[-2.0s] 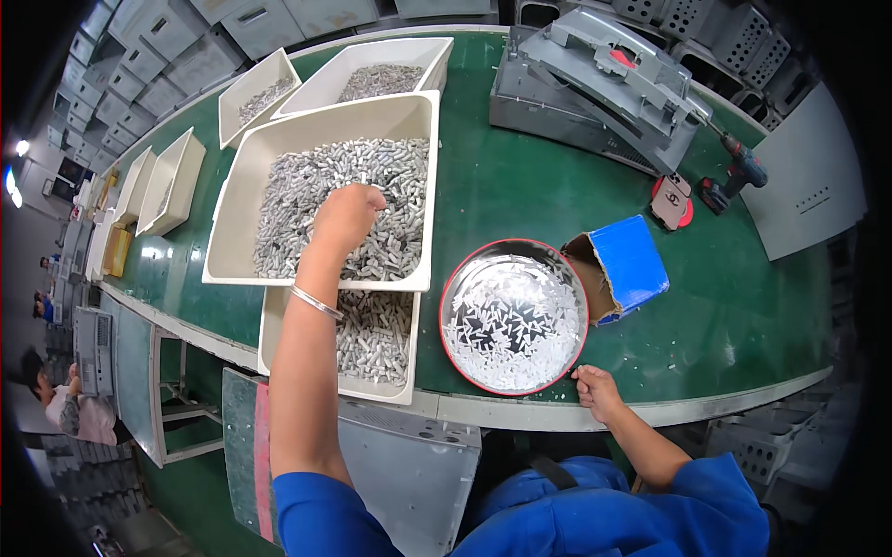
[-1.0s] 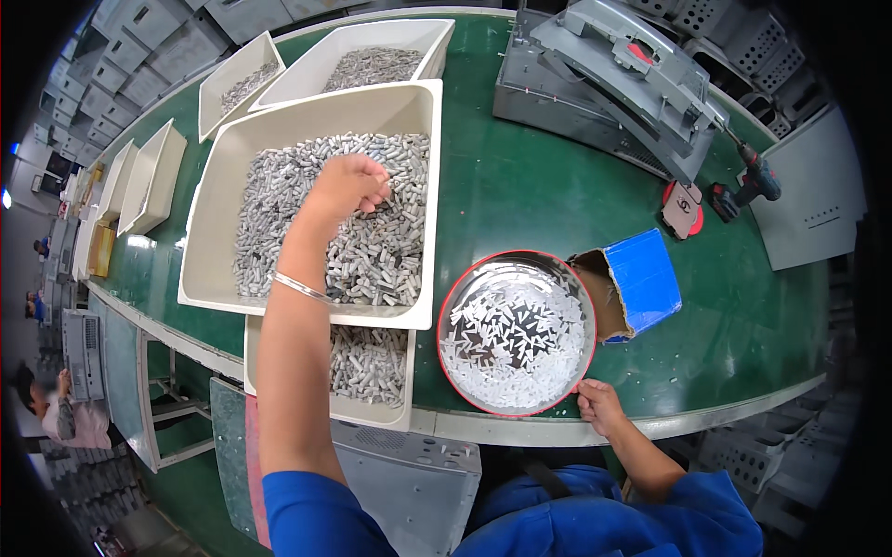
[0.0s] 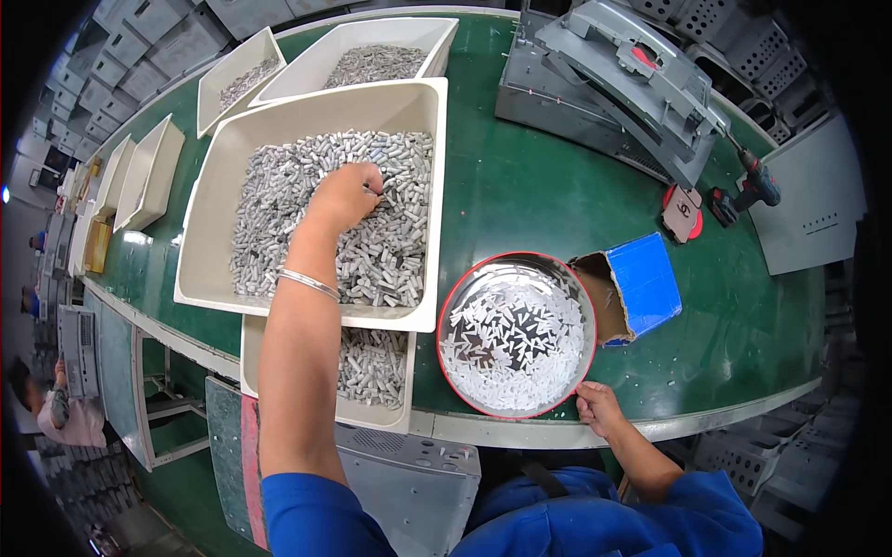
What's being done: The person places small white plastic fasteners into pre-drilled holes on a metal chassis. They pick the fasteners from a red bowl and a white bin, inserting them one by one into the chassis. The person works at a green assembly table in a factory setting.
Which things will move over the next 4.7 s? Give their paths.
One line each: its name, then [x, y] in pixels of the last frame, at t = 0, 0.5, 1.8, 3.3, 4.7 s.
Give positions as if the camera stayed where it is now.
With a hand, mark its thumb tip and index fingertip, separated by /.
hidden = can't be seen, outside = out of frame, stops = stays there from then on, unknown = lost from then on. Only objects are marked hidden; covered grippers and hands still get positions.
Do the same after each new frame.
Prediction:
handful of small white plastic fasteners: [375, 191] [384, 201] [392, 484] [463, 465] [462, 478]
left hand: [370, 201]/[372, 193] [377, 207]/[376, 202] [388, 480]/[391, 474] [466, 463]/[473, 457] [469, 473]/[471, 477]
right hand: [579, 384]/[579, 394] [578, 385]/[580, 393] [584, 371]/[577, 378] stops

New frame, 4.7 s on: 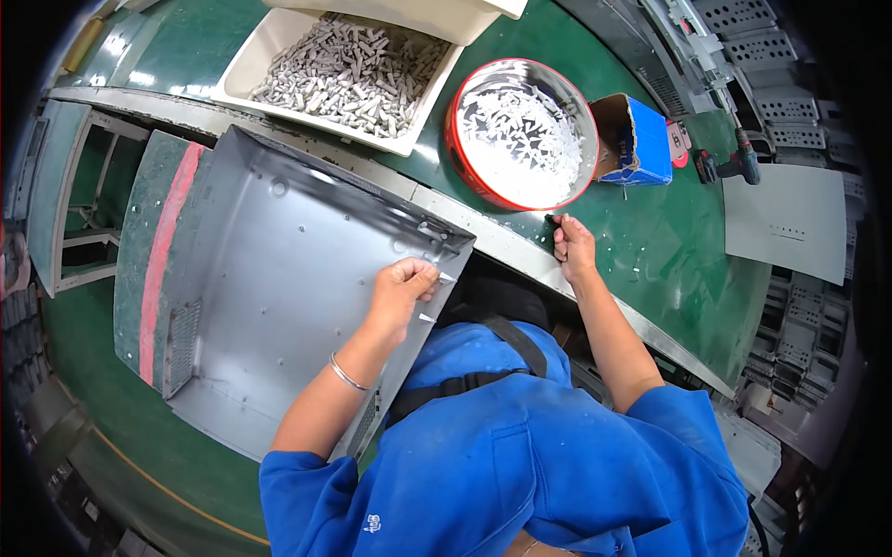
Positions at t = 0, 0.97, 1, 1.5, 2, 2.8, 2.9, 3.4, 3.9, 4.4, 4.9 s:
handful of small white plastic fasteners: [425, 278] [425, 279] [424, 279] hidden hidden [411, 217] [413, 218] [416, 220] hidden hidden hidden
left hand: [437, 272]/[437, 279] [434, 266]/[436, 273] [435, 266]/[435, 273] [444, 272]/[442, 279] [415, 251]/[416, 237] [412, 211]/[412, 203] [412, 210]/[413, 203] [410, 206]/[417, 206] [419, 202]/[438, 220] [413, 211]/[422, 215] [414, 212]/[420, 216]
right hand: [565, 216]/[554, 221] [562, 212]/[552, 218] [561, 212]/[552, 218] [565, 210]/[555, 216] [499, 216]/[477, 202] [491, 205]/[476, 200] [491, 204]/[476, 202] [494, 191]/[472, 202] [486, 206]/[466, 199] [480, 210]/[469, 213] unknown

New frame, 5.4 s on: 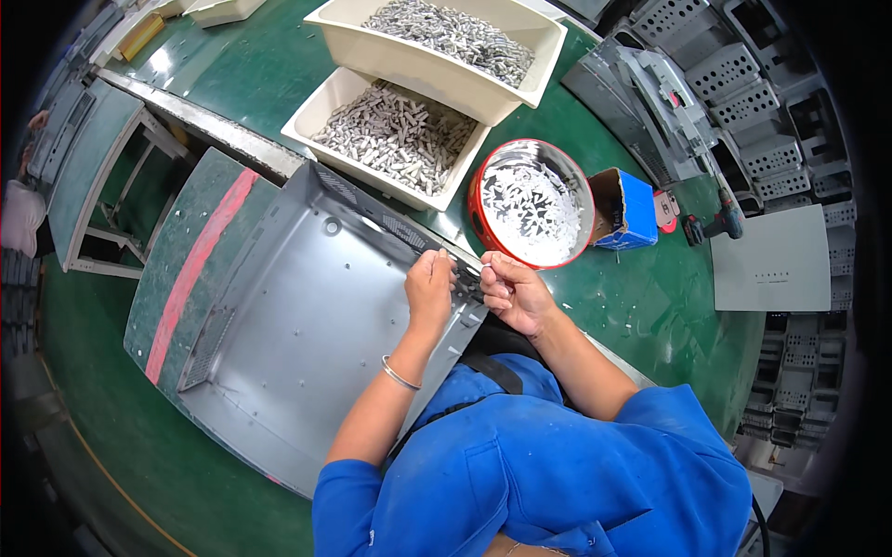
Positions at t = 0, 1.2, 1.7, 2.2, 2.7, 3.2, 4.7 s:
handful of small white plastic fasteners: hidden [371, 300] [319, 341] [318, 357] [323, 362] [323, 362] hidden
small white plastic fastener: hidden hidden hidden [333, 285] [354, 193] [356, 189] [350, 196]
left hand: [443, 252]/[453, 268] [346, 274]/[377, 260] [288, 324]/[321, 306] [305, 338]/[317, 330] [311, 344]/[318, 339] [312, 345]/[318, 340] unknown
right hand: [497, 255]/[487, 261] [379, 290]/[368, 288] [329, 333]/[315, 323] [323, 260]/[319, 257] [352, 194]/[354, 193] [355, 187]/[356, 186] [351, 197]/[350, 199]

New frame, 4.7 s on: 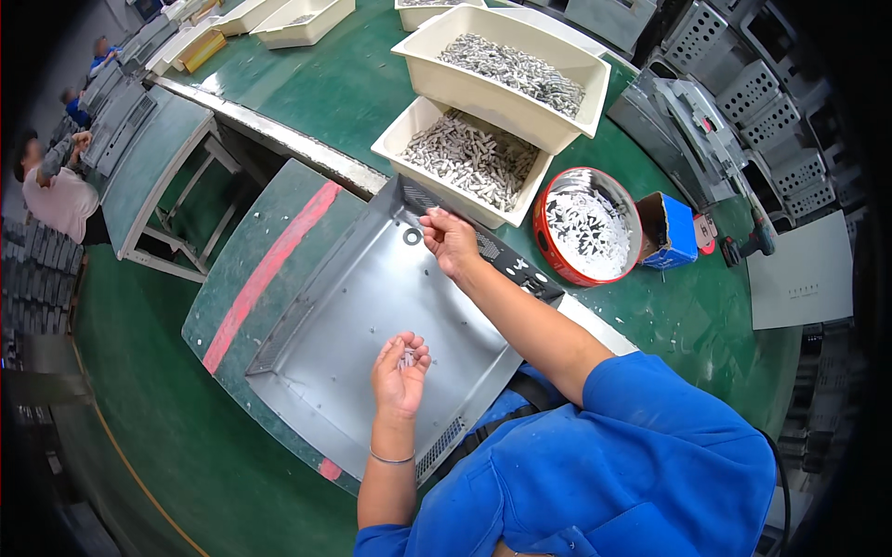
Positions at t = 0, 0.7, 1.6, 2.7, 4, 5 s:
handful of small white plastic fasteners: hidden [411, 359] [412, 358] [416, 358] [411, 354] [398, 337]
right hand: [433, 212]/[432, 213] [433, 206]/[432, 207] [434, 207]/[431, 208] [436, 201]/[435, 201] [441, 198]/[433, 199] [407, 342]/[415, 335]

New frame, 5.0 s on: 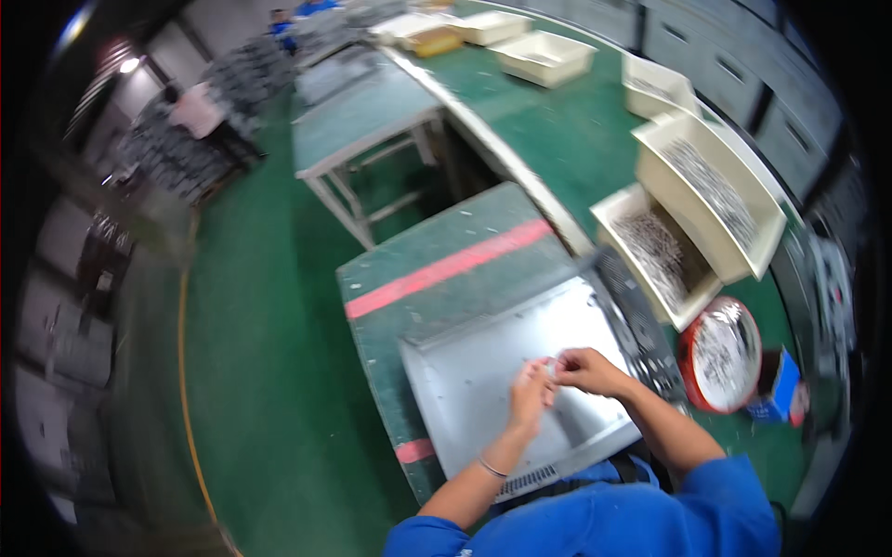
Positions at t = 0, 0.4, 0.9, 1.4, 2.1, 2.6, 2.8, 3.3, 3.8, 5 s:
handful of small white plastic fasteners: [545, 376] [539, 383] [531, 393] [535, 393] [538, 389] [530, 390] [530, 390] [528, 391] hidden [509, 362]
small white plastic fastener: [555, 368] [575, 289] [579, 259] [587, 254] [587, 253] hidden hidden hidden hidden hidden
small white plastic fastener: hidden hidden hidden hidden hidden [540, 364] [562, 308] [563, 270] [572, 265] hidden
left hand: [540, 365]/[547, 361] [530, 367]/[538, 369] [529, 369]/[538, 372] [534, 371]/[542, 372] [533, 371]/[542, 367] [520, 365]/[535, 376] [512, 363]/[528, 375] [525, 370]/[536, 376] [533, 374]/[542, 366] [503, 352]/[507, 346]
right hand: [553, 383]/[562, 380] [581, 285]/[579, 286] [582, 263]/[582, 262] [587, 251]/[582, 262] [586, 252]/[579, 261] [533, 375]/[527, 375] [555, 316]/[556, 319] [563, 271]/[563, 275] [567, 267]/[560, 276] [517, 366]/[517, 362]

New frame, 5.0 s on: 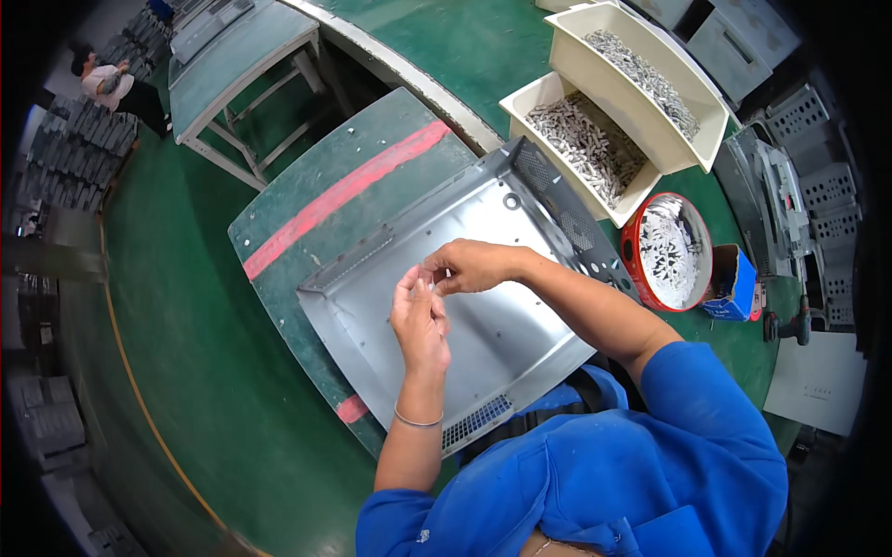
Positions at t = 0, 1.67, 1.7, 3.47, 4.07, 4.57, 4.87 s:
handful of small white plastic fasteners: [426, 290] [432, 301] [432, 302] hidden hidden [354, 374] [356, 377]
small white plastic fastener: [432, 284] [401, 217] stops
left hand: [417, 280]/[421, 270] [419, 289]/[421, 278] [418, 288]/[422, 278] [355, 349]/[367, 356] [352, 349]/[367, 343] [320, 362]/[329, 338] [324, 367]/[330, 344]
right hand: [437, 293]/[436, 287] [404, 213]/[399, 228] [404, 213]/[397, 227] [335, 267]/[332, 274] [332, 261]/[331, 274] [340, 360]/[345, 360] [353, 368]/[358, 358]

